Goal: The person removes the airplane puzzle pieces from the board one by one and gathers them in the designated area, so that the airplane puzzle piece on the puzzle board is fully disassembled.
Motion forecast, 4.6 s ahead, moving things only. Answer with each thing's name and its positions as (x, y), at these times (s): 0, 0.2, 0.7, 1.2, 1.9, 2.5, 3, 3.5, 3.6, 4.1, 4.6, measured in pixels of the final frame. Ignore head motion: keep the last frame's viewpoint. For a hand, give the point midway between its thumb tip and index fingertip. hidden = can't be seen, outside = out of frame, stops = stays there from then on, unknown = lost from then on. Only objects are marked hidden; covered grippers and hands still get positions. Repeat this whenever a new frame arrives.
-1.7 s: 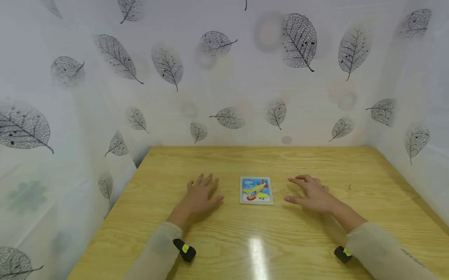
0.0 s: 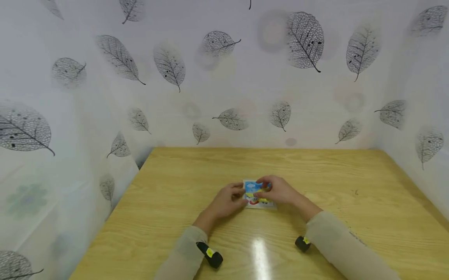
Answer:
blue puzzle piece with white cloud: (250, 186) (251, 186) (250, 186) (251, 187) (250, 187) (249, 186) (250, 186) (252, 186) (253, 185) (259, 183) (270, 182)
right hand: (255, 190) (253, 189) (250, 188) (249, 189) (249, 187) (248, 186) (249, 185) (252, 185) (253, 184) (261, 182) (271, 181)

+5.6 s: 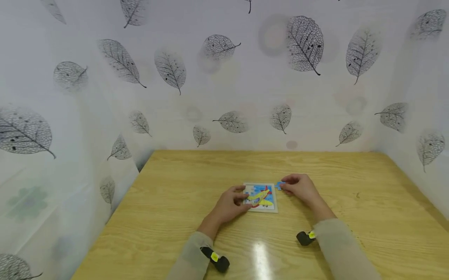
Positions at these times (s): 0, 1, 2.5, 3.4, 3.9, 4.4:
right hand: (280, 184) (275, 181) (251, 189) (257, 186) (261, 185) (265, 185)

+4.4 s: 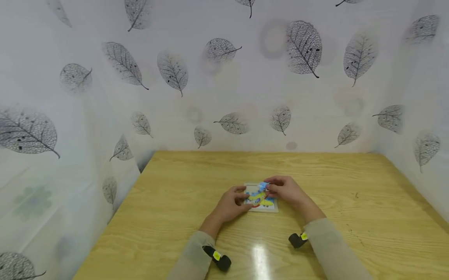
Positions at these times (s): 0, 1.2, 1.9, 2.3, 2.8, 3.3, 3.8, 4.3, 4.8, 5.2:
blue sky puzzle piece: (264, 186) (289, 181) (295, 185) (295, 186) stops
right hand: (265, 185) (293, 179) (298, 184) (297, 185) (299, 183) (297, 181) (280, 184) (265, 191) stops

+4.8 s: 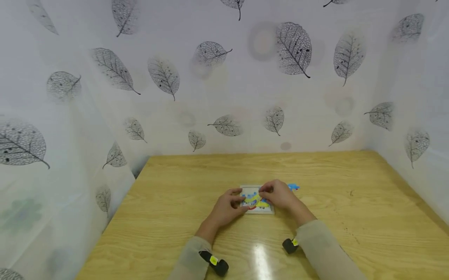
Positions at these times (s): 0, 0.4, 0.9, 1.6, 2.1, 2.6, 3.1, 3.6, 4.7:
puzzle piece with red airplane tail: (265, 191) (266, 190) (265, 188) (270, 193) (279, 188) (294, 183) (302, 183) (309, 186) (307, 186)
right hand: (259, 195) (259, 194) (262, 187) (269, 187) (280, 182) (297, 177) (304, 178) (309, 180) (301, 179)

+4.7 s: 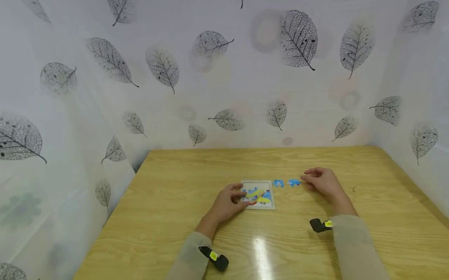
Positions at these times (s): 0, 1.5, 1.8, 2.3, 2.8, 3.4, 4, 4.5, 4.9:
blue and yellow airplane nose puzzle piece: (249, 194) (249, 194) (249, 194) (247, 195) (248, 193) (250, 192) (257, 192) (270, 189) (278, 189)
right hand: (303, 175) (267, 185) (260, 186) (250, 192) (251, 191) (253, 189) (260, 190) (273, 189) (282, 189)

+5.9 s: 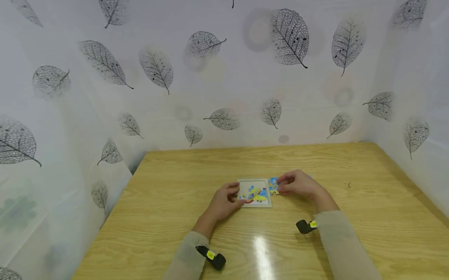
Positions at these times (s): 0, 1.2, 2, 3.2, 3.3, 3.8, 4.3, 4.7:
yellow airplane fuselage puzzle piece: (254, 191) (254, 191) (253, 191) (261, 190) (262, 190) (270, 187) (283, 184) (291, 188)
right hand: (277, 186) (263, 188) (252, 189) (263, 186) (265, 186) (274, 184) (286, 183) (293, 187)

